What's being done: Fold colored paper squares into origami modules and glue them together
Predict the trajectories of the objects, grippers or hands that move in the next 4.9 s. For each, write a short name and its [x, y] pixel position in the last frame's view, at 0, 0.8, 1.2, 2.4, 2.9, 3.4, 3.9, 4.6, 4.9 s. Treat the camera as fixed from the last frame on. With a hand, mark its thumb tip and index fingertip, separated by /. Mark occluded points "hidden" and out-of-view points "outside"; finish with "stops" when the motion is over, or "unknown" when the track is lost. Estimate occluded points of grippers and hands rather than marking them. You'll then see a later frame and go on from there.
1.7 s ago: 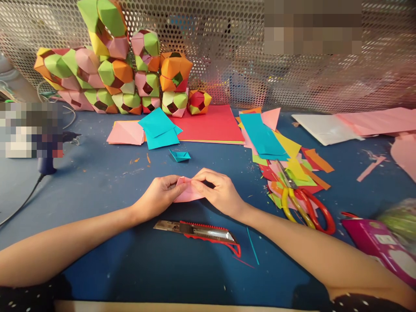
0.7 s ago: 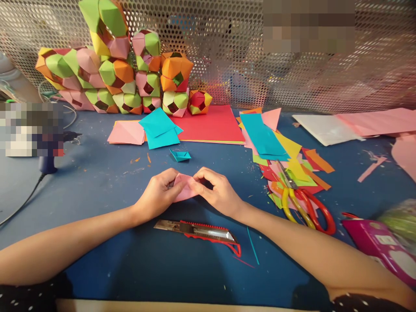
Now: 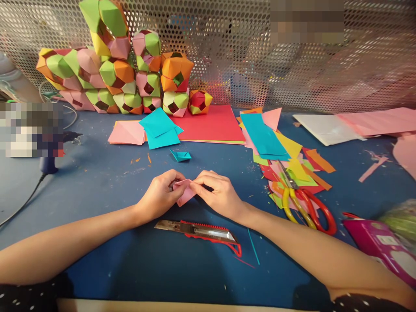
left hand: [187, 184]/[185, 187] [183, 190]/[186, 192] [184, 180]/[182, 185] [182, 177]/[187, 182] [186, 178]/[187, 180] [181, 177]/[179, 179] [180, 184]/[181, 181] [186, 186]/[186, 185] [188, 184]/[187, 182]
right hand: [193, 184]/[194, 192] [193, 187]/[190, 191] [194, 184]/[189, 186] [192, 183]/[194, 190] [194, 180]/[198, 189] [192, 181]/[195, 188] [190, 183]/[194, 190] [191, 182]/[187, 184] [195, 182]/[193, 185]

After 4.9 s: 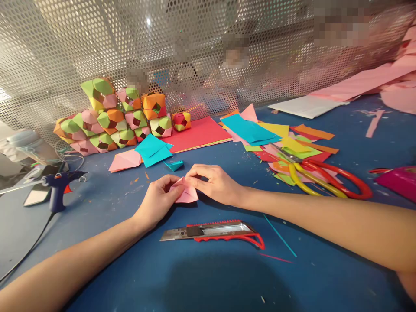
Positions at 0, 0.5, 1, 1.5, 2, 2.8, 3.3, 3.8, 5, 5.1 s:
pink folded paper module: [186, 191] [190, 196] [190, 195] [180, 187] [178, 189] [172, 180] [174, 183] [158, 176] [156, 185] [157, 184]
teal folded paper module: [174, 166] [174, 166] [174, 166] [174, 166] [174, 166] [174, 166] [174, 166] [179, 169] [167, 187] [167, 187]
left hand: [184, 186]/[184, 185] [189, 190]/[189, 193] [188, 190]/[189, 193] [180, 184]/[179, 182] [178, 188]/[176, 187] [170, 182]/[170, 180] [167, 186]/[170, 182] [154, 178]/[157, 174] [164, 186]/[168, 181] [168, 187]/[169, 179]
right hand: [187, 179]/[187, 184] [189, 177]/[190, 184] [189, 179]/[190, 184] [183, 184]/[187, 187] [185, 183]/[187, 185] [192, 164]/[187, 157] [184, 169]/[177, 169] [187, 171]/[184, 172] [173, 192]/[169, 190] [173, 193]/[170, 192]

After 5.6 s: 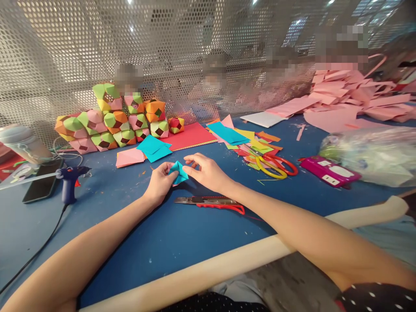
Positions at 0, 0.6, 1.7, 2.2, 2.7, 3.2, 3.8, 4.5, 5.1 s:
pink folded paper module: [170, 167] [189, 172] [184, 170] [186, 170] [175, 167] [182, 185] [183, 177] [185, 174] [187, 177]
right hand: [185, 168]/[183, 164] [188, 170]/[188, 176] [187, 171]/[188, 177] [187, 168]/[186, 171] [187, 168]/[189, 171] [186, 172]/[186, 177] [188, 169]/[190, 177] stops

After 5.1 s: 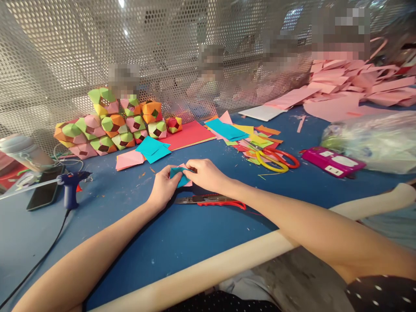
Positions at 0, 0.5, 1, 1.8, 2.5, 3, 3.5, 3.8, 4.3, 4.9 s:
pink folded paper module: [186, 177] [186, 183] [183, 176] [176, 170] [183, 261] outside outside outside [146, 191] [156, 199]
teal folded paper module: [179, 177] [179, 178] [176, 173] [170, 165] [177, 246] outside outside [170, 307] [137, 190] [150, 198]
red utility knife: [211, 200] [211, 200] [211, 200] [211, 200] [196, 173] [208, 174] stops
purple hot glue gun: [72, 182] [72, 182] [72, 182] [72, 182] [72, 182] [75, 193] [92, 188] [133, 168] [185, 159] [176, 187]
left hand: [182, 173]/[183, 171] [183, 175]/[181, 176] [179, 173]/[180, 174] [165, 167]/[171, 162] [163, 246]/[179, 236] outside outside/[157, 310] [155, 298]/[174, 286] [139, 191]/[141, 186] [153, 198]/[154, 194]
right hand: [185, 170]/[191, 175] [183, 173]/[184, 174] [184, 172]/[189, 176] [185, 175]/[186, 171] [191, 173]/[196, 170] [74, 206]/[92, 193] [85, 198]/[91, 198] [125, 181]/[128, 183] [181, 173]/[175, 174] [176, 199]/[177, 201]

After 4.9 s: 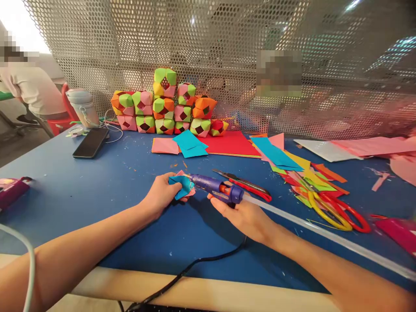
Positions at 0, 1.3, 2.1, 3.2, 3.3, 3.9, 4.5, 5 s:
pink folded paper module: [188, 190] [191, 195] [193, 197] [192, 196] [193, 196] [191, 193] [200, 205] [217, 220]
teal folded paper module: [183, 186] [184, 193] [186, 194] [186, 193] [186, 193] [185, 189] [193, 199] [207, 216]
purple hot glue gun: [220, 188] [211, 199] [214, 201] [215, 201] [216, 201] [226, 181] [230, 182] [230, 182]
left hand: [185, 187]/[188, 184] [189, 187]/[190, 192] [190, 188]/[191, 193] [188, 186]/[190, 193] [188, 186]/[191, 193] [187, 185]/[189, 188] [198, 192]/[199, 197] [212, 206]/[212, 209]
right hand: [213, 200]/[211, 201] [213, 207]/[214, 207] [215, 208]/[216, 208] [218, 209]/[218, 208] [217, 209]/[218, 208] [220, 188]/[219, 186] [236, 224]/[255, 238] [214, 206]/[214, 207]

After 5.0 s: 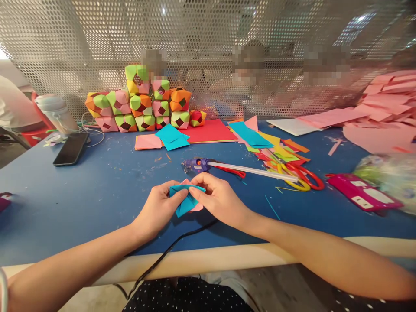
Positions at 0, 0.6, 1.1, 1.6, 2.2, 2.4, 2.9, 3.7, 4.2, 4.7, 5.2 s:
pink folded paper module: [194, 201] [195, 204] [197, 208] [200, 211] [184, 202] [193, 187] [193, 196] [183, 199] [183, 204] [184, 206] [191, 194]
teal folded paper module: [185, 199] [185, 201] [185, 206] [188, 208] [189, 211] [184, 191] [186, 205] [190, 200] [190, 204] [189, 206] [184, 197]
left hand: [188, 190]/[190, 193] [181, 187]/[184, 192] [182, 191]/[185, 196] [187, 192]/[187, 198] [186, 198]/[186, 201] [179, 188]/[174, 192] [186, 197]/[184, 194] [185, 185]/[193, 184] [181, 191]/[189, 189] [189, 192]/[194, 195] [185, 189]/[183, 195]
right hand: [190, 189]/[191, 191] [190, 193]/[189, 191] [188, 192]/[190, 195] [192, 192]/[192, 197] [193, 195]/[190, 198] [190, 194]/[190, 185] [191, 195]/[192, 195] [194, 190]/[195, 191] [191, 195]/[193, 194] [188, 190]/[187, 189] [192, 184]/[187, 181]

